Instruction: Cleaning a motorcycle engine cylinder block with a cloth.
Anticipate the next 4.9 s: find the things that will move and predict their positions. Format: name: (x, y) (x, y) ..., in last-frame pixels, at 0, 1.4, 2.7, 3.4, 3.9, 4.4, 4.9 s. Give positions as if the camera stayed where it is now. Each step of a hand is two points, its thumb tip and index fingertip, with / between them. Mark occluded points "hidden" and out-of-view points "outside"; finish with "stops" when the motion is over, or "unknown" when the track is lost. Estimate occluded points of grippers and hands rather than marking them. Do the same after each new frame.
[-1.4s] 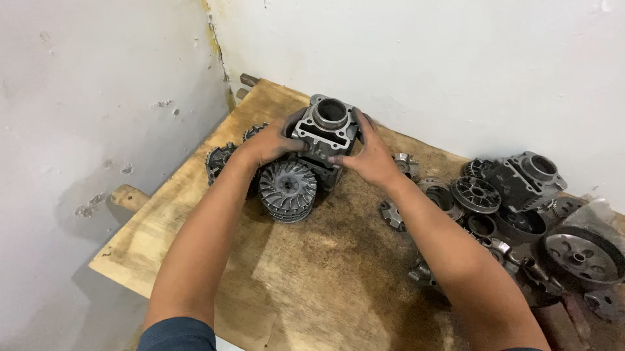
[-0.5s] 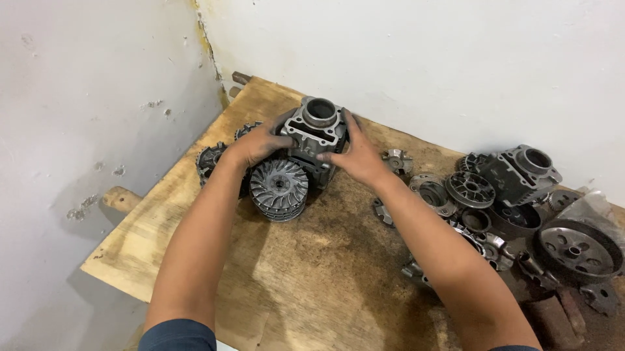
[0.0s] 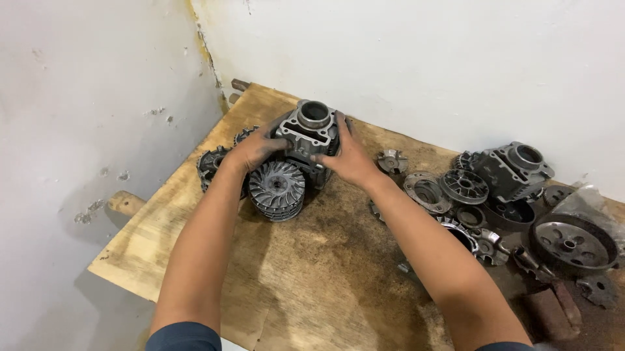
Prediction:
finned gray engine cylinder block: (309, 134) (314, 145) stops
left hand: (294, 151)/(293, 121) (398, 204)/(391, 162) outside outside outside outside (586, 250)/(544, 207)
right hand: (307, 155)/(336, 111) (445, 244)/(450, 183) outside outside outside outside (596, 271)/outside

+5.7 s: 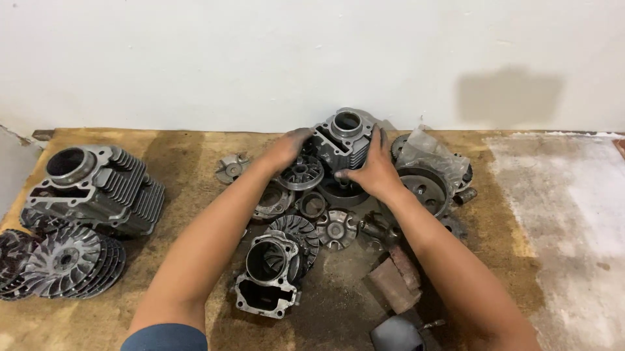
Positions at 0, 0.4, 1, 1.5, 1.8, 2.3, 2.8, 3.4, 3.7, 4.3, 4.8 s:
finned engine cylinder block with shiny face: (344, 140) (346, 141) (354, 146) (358, 219) (337, 313) outside outside outside outside outside outside
small dark gray cloth: (395, 334) (395, 334) (395, 334) (395, 334) hidden hidden hidden (396, 350) (393, 340) (400, 346) outside
left hand: (304, 133)/(315, 133) (315, 143)/(313, 138) (318, 146)/(317, 138) (305, 262)/(305, 210) outside/(301, 329) outside outside outside outside outside/(359, 335) outside/(357, 330)
right hand: (334, 172)/(377, 125) (338, 167)/(379, 126) (341, 178)/(388, 129) (347, 293)/(406, 189) outside/(381, 265) outside/(356, 303) outside/(356, 308) outside/(387, 314) outside/(405, 322) outside/(413, 350) outside

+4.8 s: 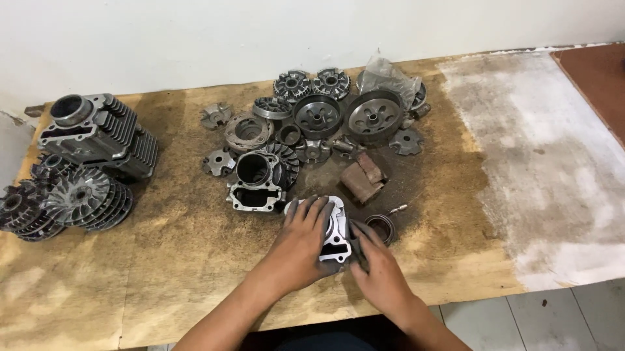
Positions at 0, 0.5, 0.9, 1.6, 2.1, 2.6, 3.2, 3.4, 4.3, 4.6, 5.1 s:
small dark gray cloth: (357, 248) hidden hidden hidden hidden hidden (329, 202) (329, 206) (296, 201) (297, 200) (304, 196)
left hand: (341, 271)/(329, 202) (342, 272)/(330, 202) (345, 270)/(333, 203) (343, 270)/(330, 205) (334, 276)/(327, 200) (326, 288)/(294, 216) (318, 277)/(291, 221) (317, 273)/(289, 216) (311, 272)/(276, 208) (309, 270)/(272, 205) (314, 270)/(284, 212)
right hand: (353, 263)/(348, 224) (350, 279)/(350, 225) (346, 275)/(351, 230) (332, 278)/(348, 230) (333, 262)/(341, 216) (336, 266)/(335, 222) (342, 241)/(319, 204) (348, 244)/(323, 217) (305, 200)/(287, 204) (315, 199)/(292, 202) (314, 184)/(299, 198)

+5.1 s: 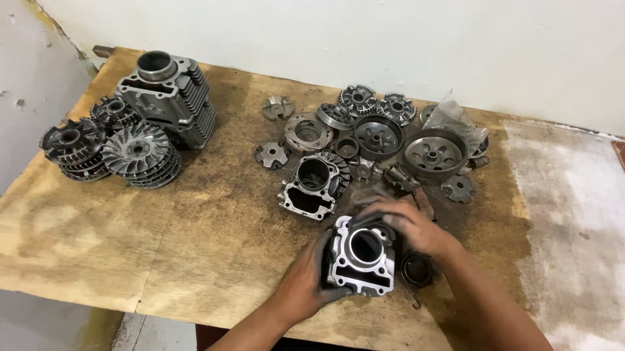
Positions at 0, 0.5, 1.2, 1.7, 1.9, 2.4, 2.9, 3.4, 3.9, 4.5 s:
small dark gray cloth: (363, 220) (357, 222) (357, 232) (368, 262) (373, 276) (377, 279) (368, 273) (398, 274) (410, 259) (406, 263)
right hand: (383, 214)/(358, 221) (371, 221)/(346, 227) (375, 233)/(354, 234) (371, 311)/(363, 261) (378, 325)/(372, 275) (369, 329)/(376, 277) (356, 320)/(363, 266) (372, 318)/(388, 276) (379, 301)/(397, 261) (374, 297)/(400, 252)

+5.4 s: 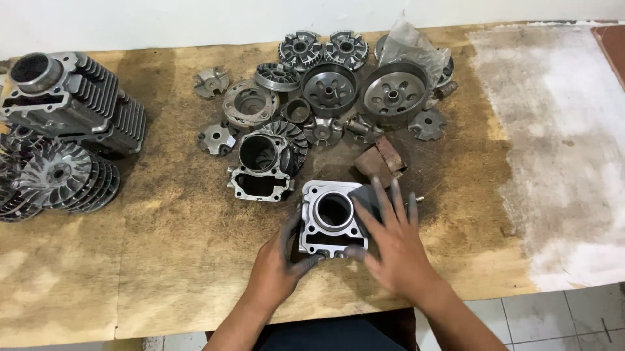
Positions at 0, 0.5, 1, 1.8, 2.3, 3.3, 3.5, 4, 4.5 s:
small dark gray cloth: (364, 199) (367, 209) (363, 202) (364, 227) (360, 221) (320, 234) (312, 228) (365, 223) (361, 227)
left hand: (318, 263)/(298, 216) (318, 265)/(299, 216) (317, 266)/(299, 214) (318, 264)/(300, 214) (320, 265)/(299, 214) (315, 265)/(300, 219) (310, 264)/(302, 219) (311, 219)/(300, 198) (334, 209)/(301, 188)
right hand: (344, 246)/(351, 195) (344, 265)/(357, 209) (340, 250)/(354, 198) (349, 282)/(360, 241) (347, 275)/(355, 230) (316, 287)/(318, 241) (308, 281)/(309, 239) (350, 276)/(355, 237) (371, 263)/(351, 244)

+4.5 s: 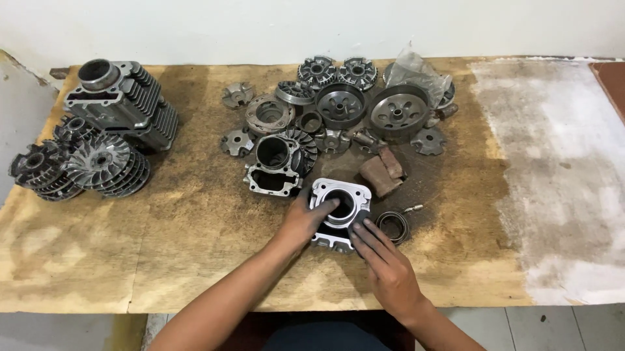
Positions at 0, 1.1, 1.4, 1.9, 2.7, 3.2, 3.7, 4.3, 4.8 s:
finned engine cylinder block with shiny face: (339, 214) (332, 233) (335, 232) (331, 211) (331, 224) (332, 223) (329, 223) (334, 223) (336, 221)
small dark gray cloth: (360, 221) (355, 228) (333, 222) (351, 219) (362, 208) (357, 202) (329, 192) (330, 191) (328, 203)
left hand: (337, 204)/(309, 188) (323, 243)/(303, 195) (326, 255)/(310, 200) (326, 236)/(303, 180) (340, 262)/(312, 185) (342, 267)/(311, 192) (331, 263)/(309, 191) (336, 239)/(306, 190) (336, 241)/(306, 187)
right hand: (369, 256)/(351, 236) (361, 276)/(358, 237) (340, 275)/(338, 228) (355, 264)/(353, 227) (347, 265)/(356, 223) (332, 259)/(351, 211) (303, 248)/(324, 201) (316, 245)/(324, 201) (323, 248)/(321, 209)

